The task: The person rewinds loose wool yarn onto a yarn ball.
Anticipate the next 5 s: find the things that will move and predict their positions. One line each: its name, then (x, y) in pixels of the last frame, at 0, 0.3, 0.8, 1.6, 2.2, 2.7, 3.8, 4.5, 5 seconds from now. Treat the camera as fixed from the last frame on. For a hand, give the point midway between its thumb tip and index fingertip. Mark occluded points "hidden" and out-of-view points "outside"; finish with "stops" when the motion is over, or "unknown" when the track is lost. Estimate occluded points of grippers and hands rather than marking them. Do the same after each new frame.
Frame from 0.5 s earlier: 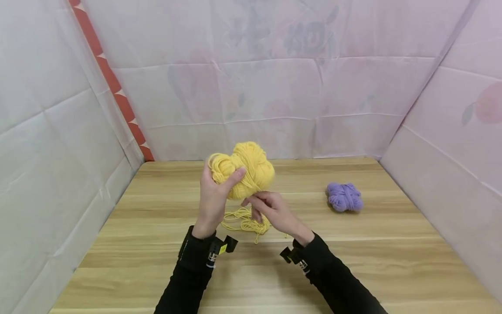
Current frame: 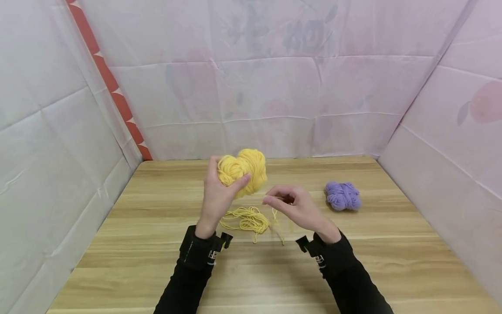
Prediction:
yellow yarn ball: (243, 171) (260, 184) (267, 203) (266, 206) (248, 173) (220, 158) (249, 175) (267, 210) (265, 212)
left hand: (248, 169) (266, 185) (278, 202) (271, 201) (247, 169) (217, 156) (255, 175) (276, 210) (270, 208)
right hand: (273, 205) (284, 199) (293, 196) (282, 198) (273, 204) (268, 213) (284, 206) (289, 200) (281, 199)

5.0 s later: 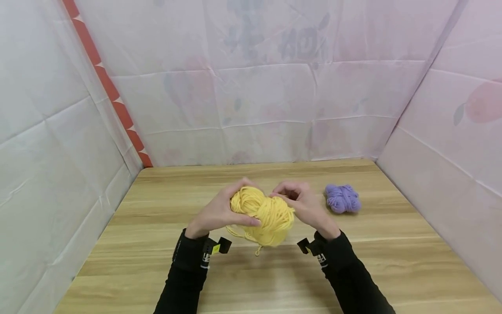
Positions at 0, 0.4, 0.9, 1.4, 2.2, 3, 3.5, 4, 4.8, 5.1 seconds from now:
yellow yarn ball: (264, 215) (255, 201) (236, 174) (223, 168) (258, 194) (263, 212) (254, 191) (245, 176) (250, 178) (251, 180)
left hand: (268, 211) (258, 194) (233, 169) (226, 165) (265, 196) (268, 211) (253, 188) (244, 172) (256, 179) (258, 183)
right hand: (279, 201) (275, 206) (265, 209) (265, 216) (291, 198) (281, 200) (279, 202) (267, 203) (275, 206) (282, 202)

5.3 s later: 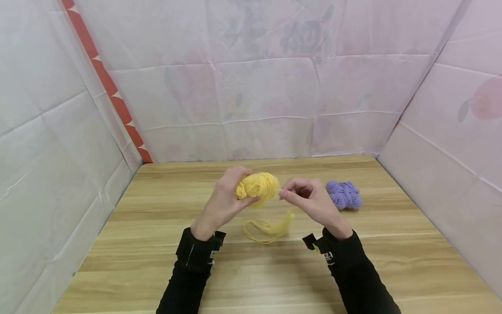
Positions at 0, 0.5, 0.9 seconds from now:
yellow yarn ball: (258, 188) (265, 205) (268, 218)
left hand: (264, 189) (272, 206) (273, 216)
right hand: (290, 198) (301, 192) (295, 189)

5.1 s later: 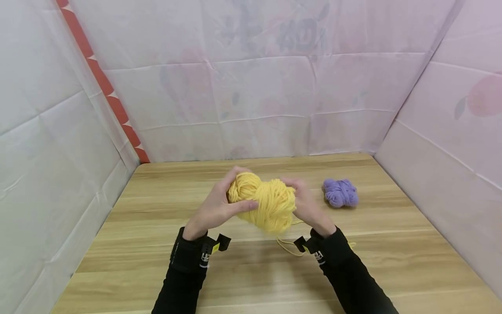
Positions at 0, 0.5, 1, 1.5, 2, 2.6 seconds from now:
yellow yarn ball: (263, 201) (243, 173) (213, 162) (221, 163) (249, 176) (270, 201)
left hand: (264, 194) (237, 167) (209, 159) (222, 163) (255, 176) (277, 201)
right hand: (278, 197) (271, 202) (267, 207) (275, 211) (289, 199) (297, 187)

